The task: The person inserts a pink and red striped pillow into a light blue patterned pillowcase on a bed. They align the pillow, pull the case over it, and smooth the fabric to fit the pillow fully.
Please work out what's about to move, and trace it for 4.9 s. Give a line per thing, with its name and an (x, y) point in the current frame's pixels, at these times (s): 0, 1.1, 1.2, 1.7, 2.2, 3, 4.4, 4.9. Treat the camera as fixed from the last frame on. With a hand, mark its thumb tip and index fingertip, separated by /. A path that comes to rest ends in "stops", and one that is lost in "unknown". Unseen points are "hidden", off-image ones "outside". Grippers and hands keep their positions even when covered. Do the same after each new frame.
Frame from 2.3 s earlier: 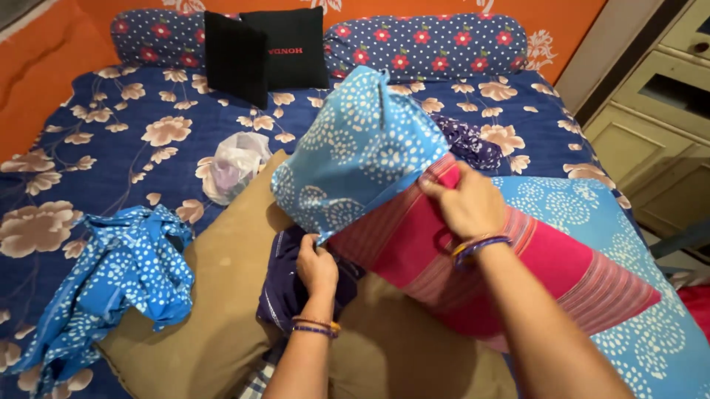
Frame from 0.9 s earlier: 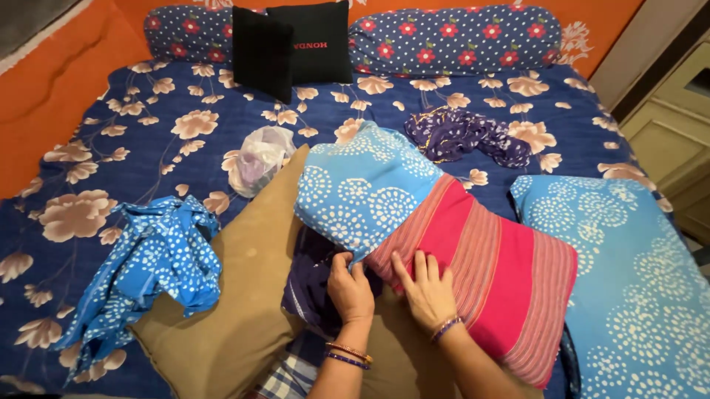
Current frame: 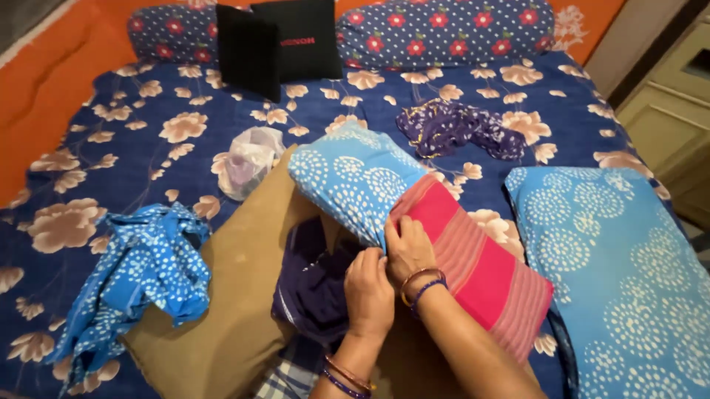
pink and red striped pillow: (466, 260) (476, 271) (471, 273) (449, 272) (451, 267) (514, 253) (528, 266) (444, 268)
light blue patterned pillowcase: (355, 180) (362, 185) (358, 188) (356, 180) (356, 178) (377, 108) (379, 133) (382, 131)
left hand: (384, 260)/(382, 257) (404, 248)/(403, 247) (397, 239)/(394, 240) (395, 240)/(391, 238) (396, 238)/(385, 232) (408, 150)/(398, 119) (462, 205)/(453, 191) (346, 219)/(317, 206)
right hand: (386, 254)/(386, 220) (390, 292)/(392, 248) (403, 283)/(400, 247) (447, 221)/(473, 214) (459, 209)/(466, 201) (427, 219)/(456, 204) (455, 204)/(469, 204) (470, 186)/(480, 171)

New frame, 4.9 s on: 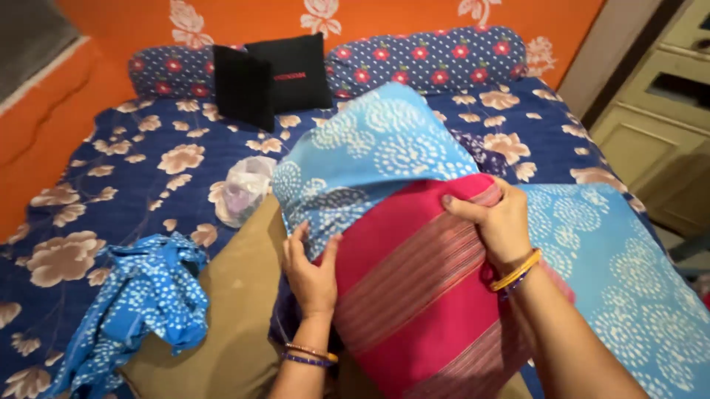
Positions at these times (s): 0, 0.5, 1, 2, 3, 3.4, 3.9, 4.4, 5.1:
pink and red striped pillow: (427, 283) (423, 289) (423, 292) (452, 293) (456, 289) (464, 295) (448, 308) (452, 303) (476, 287)
light blue patterned pillowcase: (366, 155) (349, 198) (349, 197) (357, 212) (356, 204) (358, 215) (358, 214) (360, 210) (350, 178)
left hand: (334, 239)/(306, 227) (337, 261)/(322, 249) (322, 262)/(314, 256) (373, 306)/(372, 309) (389, 270)/(388, 265) (393, 305)/(389, 303) (391, 292)/(384, 289) (388, 295)/(381, 292) (378, 215)/(374, 202)
right hand: (447, 204)/(456, 190) (374, 292)/(401, 249) (349, 318)/(364, 263) (383, 292)/(387, 257) (378, 323)/(393, 266) (384, 314)/(389, 282) (442, 263)/(468, 245) (464, 254)/(473, 247) (441, 257)/(475, 239)

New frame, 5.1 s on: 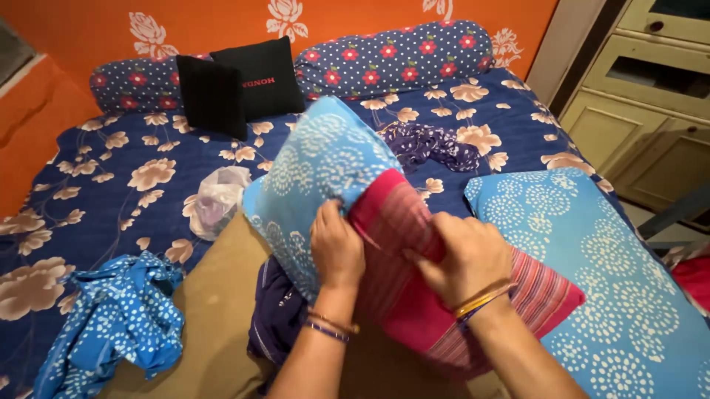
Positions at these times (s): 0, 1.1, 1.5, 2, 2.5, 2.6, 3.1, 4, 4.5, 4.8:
pink and red striped pillow: (444, 283) (436, 303) (436, 304) (469, 310) (419, 301) (411, 310) (417, 308) (436, 303) (425, 311) (433, 310)
light blue patterned pillowcase: (311, 183) (252, 191) (257, 193) (297, 210) (310, 202) (316, 213) (327, 221) (330, 223) (328, 229) (332, 223)
left hand: (343, 218)/(338, 205) (357, 192)/(345, 179) (358, 195)/(354, 191) (408, 228)/(396, 224) (314, 302)/(289, 286) (302, 307)/(286, 297) (320, 304)/(313, 302) (380, 320)/(378, 321) (352, 343)/(340, 329) (368, 310)/(364, 289)
right hand: (408, 256)/(439, 234) (372, 283)/(378, 237) (365, 284)/(382, 233) (399, 246)/(407, 242) (407, 223)/(416, 207) (416, 221)/(421, 212) (368, 339)/(378, 280) (381, 292)/(386, 267) (363, 331)/(366, 299) (386, 319)/(386, 288)

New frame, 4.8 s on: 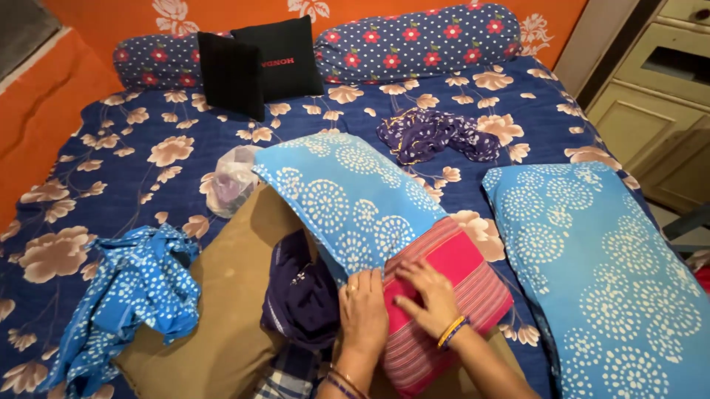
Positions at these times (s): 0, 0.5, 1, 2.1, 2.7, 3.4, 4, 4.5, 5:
pink and red striped pillow: (446, 294) (444, 298) (434, 292) (422, 304) (445, 290) (425, 256) (420, 266) (421, 274) (431, 275)
light blue patterned pillowcase: (349, 202) (356, 209) (349, 202) (336, 186) (335, 182) (241, 239) (251, 272) (248, 275) (254, 276)
left hand: (381, 290)/(378, 269) (395, 300)/(397, 300) (391, 246)/(392, 225) (402, 195)/(404, 179) (423, 195)/(432, 180) (369, 252)/(356, 222) (382, 309)/(368, 307) (392, 304)/(361, 288) (398, 317)/(388, 318)
right hand: (398, 300)/(400, 270) (464, 255)/(466, 252) (447, 267)/(476, 237) (402, 286)/(431, 262) (415, 247)/(431, 216) (406, 280)/(405, 272) (403, 311)/(399, 298) (409, 338)/(404, 321) (396, 297)/(386, 297)

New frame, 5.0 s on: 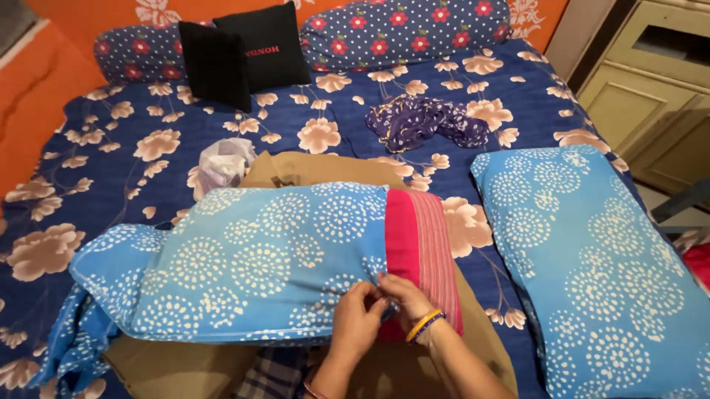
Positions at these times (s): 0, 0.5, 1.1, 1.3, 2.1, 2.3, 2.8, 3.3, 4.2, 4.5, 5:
pink and red striped pillow: (419, 257) (421, 261) (421, 252) (420, 257) (424, 246) (389, 228) (379, 288) (389, 304) (379, 288) (368, 285) (368, 270)
light blue patterned pillowcase: (244, 264) (251, 263) (247, 257) (247, 263) (247, 246) (231, 217) (200, 134) (299, 207) (294, 202) (289, 200) (286, 198)
left hand: (387, 298)/(377, 300) (413, 315)/(378, 293) (387, 310)/(384, 303) (394, 329)/(378, 306) (309, 285)/(312, 245) (298, 218)/(309, 179) (377, 184)/(370, 147) (331, 290)/(322, 257) (289, 276)/(276, 259) (282, 282)/(281, 264) (286, 272)/(282, 267)
right hand: (386, 279)/(376, 281) (433, 283)/(432, 273) (401, 336)/(393, 301) (392, 323)/(391, 292) (385, 295)/(392, 255) (375, 247)/(384, 212) (396, 229)/(390, 209) (405, 240)/(411, 226) (360, 365)/(327, 353) (365, 352)/(352, 320) (338, 314)/(343, 267)

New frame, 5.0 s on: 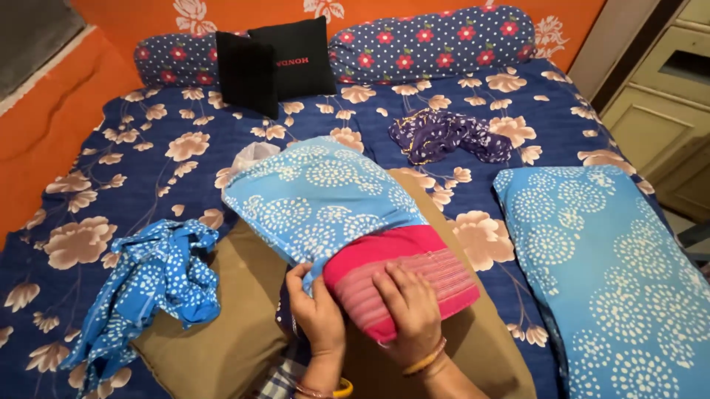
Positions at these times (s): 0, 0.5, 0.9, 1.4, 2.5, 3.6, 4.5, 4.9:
pink and red striped pillow: (399, 277) (394, 259) (402, 281) (413, 279) (395, 260) (393, 302) (379, 255) (404, 276)
light blue patterned pillowcase: (319, 202) (311, 206) (320, 211) (324, 220) (302, 201) (328, 222) (302, 208) (316, 228)
left hand: (315, 274)/(311, 268) (326, 295)/(322, 290) (354, 305)/(339, 290) (380, 272)/(379, 248) (375, 217)/(383, 195) (299, 316)/(296, 309) (299, 292)/(295, 287) (333, 328)/(322, 325)
right hand: (366, 319)/(376, 273) (349, 283)/(352, 248) (393, 337)/(379, 293) (435, 263)/(437, 254) (384, 233)/(416, 215) (357, 364)/(336, 326) (318, 273)/(315, 247) (346, 341)/(331, 309)

